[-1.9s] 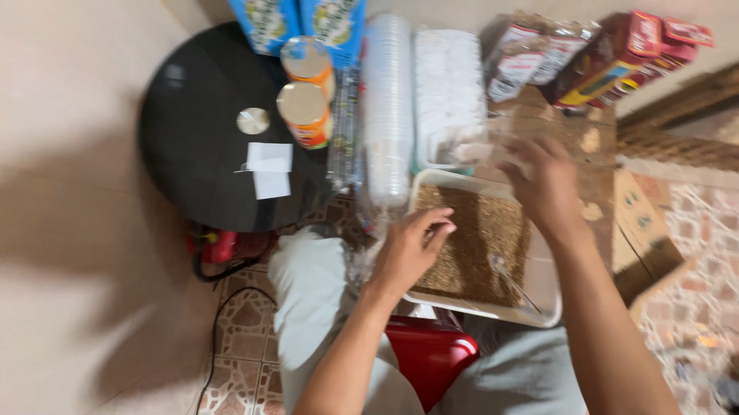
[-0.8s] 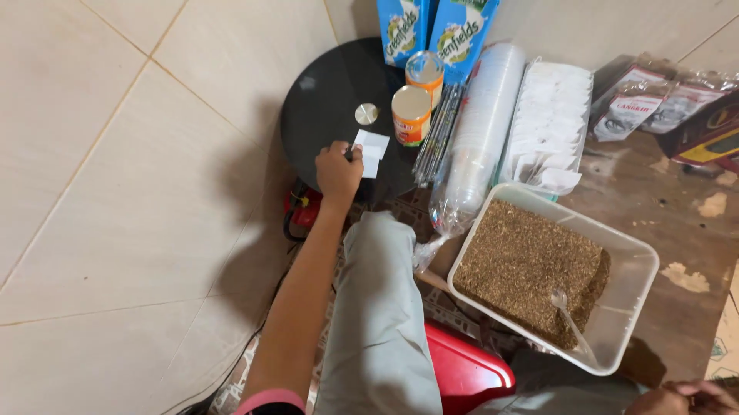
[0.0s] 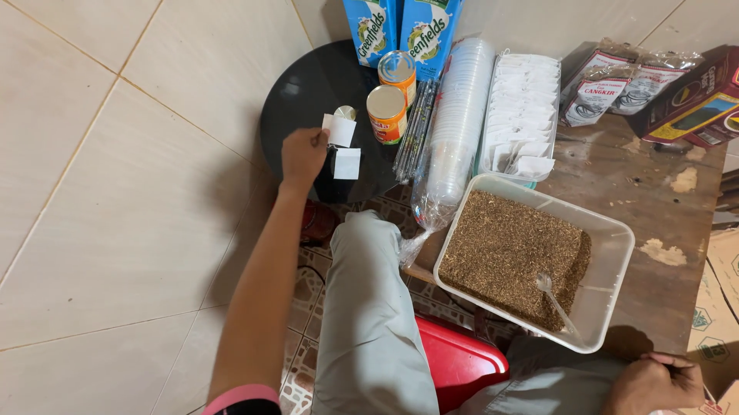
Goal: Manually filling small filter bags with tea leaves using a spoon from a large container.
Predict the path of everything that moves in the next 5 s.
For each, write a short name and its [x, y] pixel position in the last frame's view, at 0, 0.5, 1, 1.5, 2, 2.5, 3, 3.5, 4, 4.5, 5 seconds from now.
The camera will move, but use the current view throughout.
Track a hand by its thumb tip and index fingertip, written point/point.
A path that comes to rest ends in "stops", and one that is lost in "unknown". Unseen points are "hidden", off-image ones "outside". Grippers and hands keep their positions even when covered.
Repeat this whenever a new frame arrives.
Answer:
white drawstring filter bag: [339, 130] [358, 124] [520, 288] [519, 282] [519, 283] [521, 280] [521, 275] [522, 269] [529, 281] [524, 285] [521, 292]
left hand: [324, 132]/[313, 154] [345, 137]/[348, 131] [523, 284]/[522, 281] [524, 282]/[531, 275] [520, 284]/[521, 274] [520, 281]/[532, 267] [523, 278]/[527, 225] [520, 272]/[517, 227] [516, 297]/[539, 265] [526, 298]/[535, 278] [520, 296]/[535, 281]
right hand: [659, 362]/[655, 355] [660, 375]/[666, 366] [528, 296]/[538, 272] [534, 292]/[534, 286] [530, 297]/[544, 285] [534, 288]/[547, 271] [540, 294]/[543, 290] [535, 287]/[533, 289] [516, 285]/[525, 293] [529, 287]/[523, 294] [540, 294]/[527, 304]

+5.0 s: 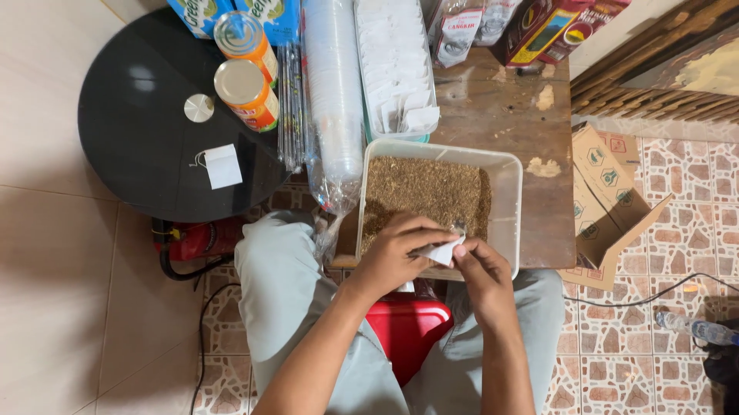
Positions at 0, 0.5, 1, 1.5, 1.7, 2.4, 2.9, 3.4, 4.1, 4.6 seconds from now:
white drawstring filter bag: [443, 251] [441, 250] [438, 251] [439, 248] [441, 249] [430, 244] [412, 222] [410, 220] [407, 216] [406, 215]
clear plastic spoon: [461, 227] [461, 227] [461, 227] [461, 227] [461, 227] [461, 227] [480, 246] [468, 236] [463, 229] [464, 228]
left hand: [444, 257]/[453, 239] [444, 269]/[460, 232] [439, 261]/[454, 237] [442, 256]/[448, 239] [437, 258]/[456, 236] [435, 243]/[441, 232] [421, 235]/[418, 207] [416, 232]/[416, 206] [414, 228]/[414, 203] [413, 227]/[413, 201]
right hand: [460, 247]/[451, 259] [447, 264]/[455, 269] [446, 259]/[451, 253] [448, 254]/[447, 243] [450, 251]/[454, 245] [479, 243]/[482, 240] [512, 268]/[525, 274] [485, 261]/[486, 254] [488, 248]/[487, 247] [487, 244]/[486, 245]

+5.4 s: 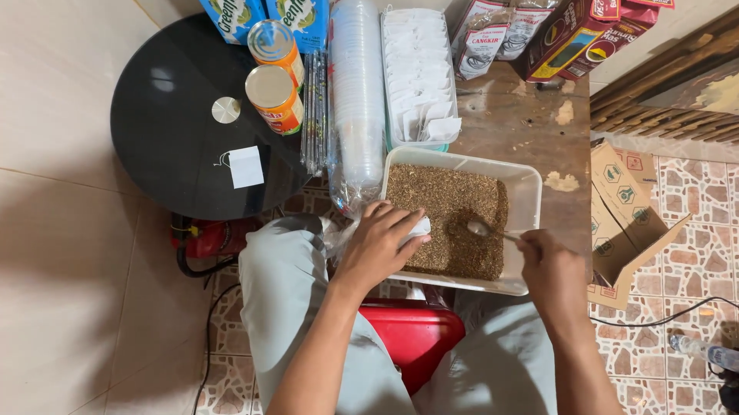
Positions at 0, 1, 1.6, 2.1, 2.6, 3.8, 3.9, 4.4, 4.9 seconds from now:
white drawstring filter bag: [419, 227] [417, 221] [417, 220] [415, 220] [416, 223] [436, 243] [437, 243] [438, 237] [438, 231]
clear plastic spoon: [494, 233] [448, 255] [443, 248] [470, 234] [473, 236] [479, 237] [479, 235] [476, 234] [472, 236]
left hand: [427, 240]/[426, 215] [424, 234]/[426, 204] [422, 234]/[425, 201] [423, 235]/[424, 200] [421, 239]/[426, 205] [445, 258]/[445, 226] [445, 259]/[446, 227] [446, 254]/[444, 225] [448, 250]/[451, 212]
right hand: [522, 244]/[525, 241] [468, 259]/[464, 256] [458, 250]/[458, 245] [494, 241]/[493, 240] [503, 247]/[496, 250] [509, 232]/[500, 232] [510, 226]/[502, 225] [500, 228]/[494, 219] [492, 238]/[486, 234]

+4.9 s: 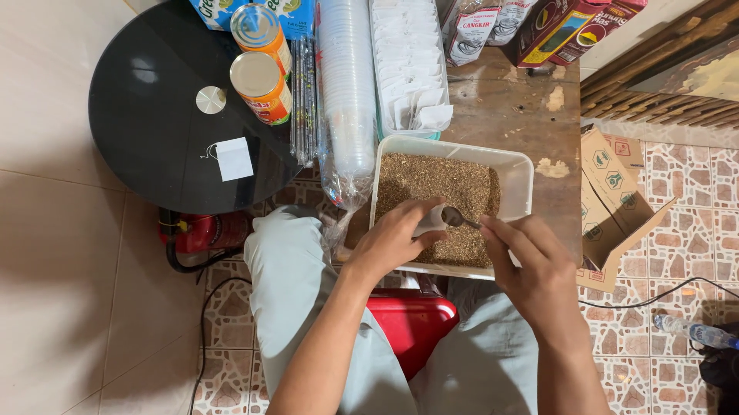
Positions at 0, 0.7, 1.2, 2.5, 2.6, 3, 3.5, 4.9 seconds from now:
white drawstring filter bag: [432, 219] [408, 196] [410, 202] [419, 204] [425, 206] [439, 215] [443, 224] [423, 226]
clear plastic spoon: [466, 222] [451, 234] [471, 229] [484, 228] [483, 231] [489, 254] stops
left hand: [442, 238]/[445, 199] [424, 214]/[418, 173] [420, 219]/[419, 178] [437, 214]/[436, 182] [437, 211]/[442, 188] [435, 227]/[449, 192] [445, 234]/[461, 205] [448, 234]/[430, 222]
right hand: [486, 224]/[480, 220] [471, 234]/[468, 233] [512, 232]/[499, 234] [532, 229]/[516, 230] [527, 230]/[514, 232] [523, 261]/[550, 233] [455, 224]/[452, 220] [507, 223]/[511, 208]

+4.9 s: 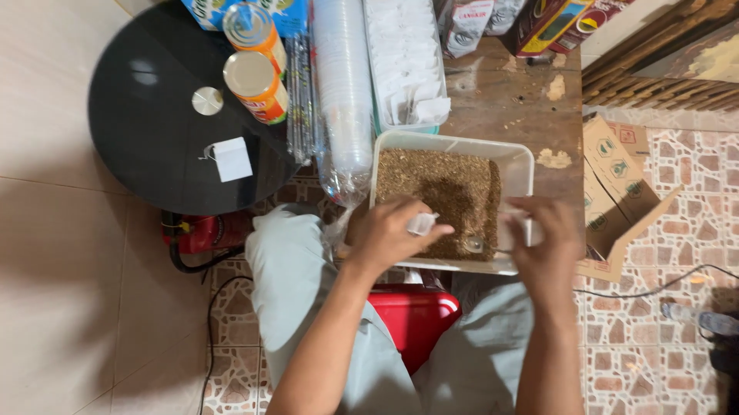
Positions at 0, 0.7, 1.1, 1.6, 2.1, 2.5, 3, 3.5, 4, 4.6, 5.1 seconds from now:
white drawstring filter bag: [421, 224] [409, 203] [409, 203] [412, 205] [429, 218] [432, 218] [434, 222] [410, 200] [407, 203] [415, 210] [430, 218]
clear plastic spoon: [490, 249] [494, 251] [479, 236] [489, 235] [487, 222] [476, 222] [464, 226] [497, 217] [454, 235] [483, 227] [470, 224]
left hand: [446, 231]/[429, 219] [427, 205]/[415, 196] [427, 203]/[416, 192] [429, 208]/[418, 197] [439, 225]/[436, 206] [437, 228]/[438, 206] [443, 229]/[444, 207] [441, 203]/[424, 192] [434, 202]/[416, 193] [436, 209]/[420, 201] [437, 224]/[438, 206]
right hand: [507, 217]/[510, 202] [512, 247]/[522, 244] [499, 230]/[492, 244] [540, 230]/[517, 234] [546, 210]/[522, 219] [527, 213]/[505, 220] [499, 218]/[484, 230] [547, 222]/[530, 222] [475, 226]/[460, 239] [536, 226]/[516, 229] [524, 221]/[501, 224]

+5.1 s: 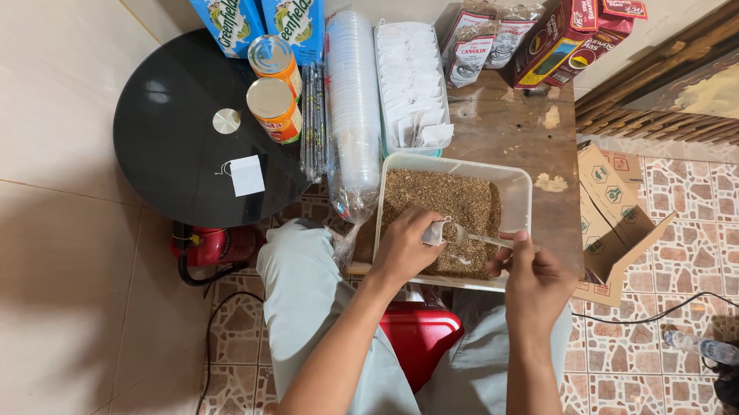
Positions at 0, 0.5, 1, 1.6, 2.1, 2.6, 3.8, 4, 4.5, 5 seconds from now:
white drawstring filter bag: [434, 233] [424, 221] [416, 211] [438, 240] [434, 239] [430, 230] [440, 221] [438, 215] stops
clear plastic spoon: [473, 237] [490, 237] [499, 264] [483, 259] [483, 259] [483, 259] hidden hidden hidden hidden
left hand: [441, 238]/[442, 222] [451, 226]/[434, 216] [440, 216]/[440, 203] [441, 220]/[450, 253] [460, 236]/[446, 231] [412, 232]/[434, 205] [444, 228]/[444, 209] [430, 215]/[432, 205] stops
right hand: [524, 236]/[502, 239] [544, 247]/[524, 244] [523, 266]/[531, 262] [451, 240]/[452, 224] [450, 242]/[456, 229] [448, 232]/[443, 228] [464, 206]/[461, 205] [462, 208]/[462, 204] [460, 211]/[458, 207] [457, 210]/[455, 206]

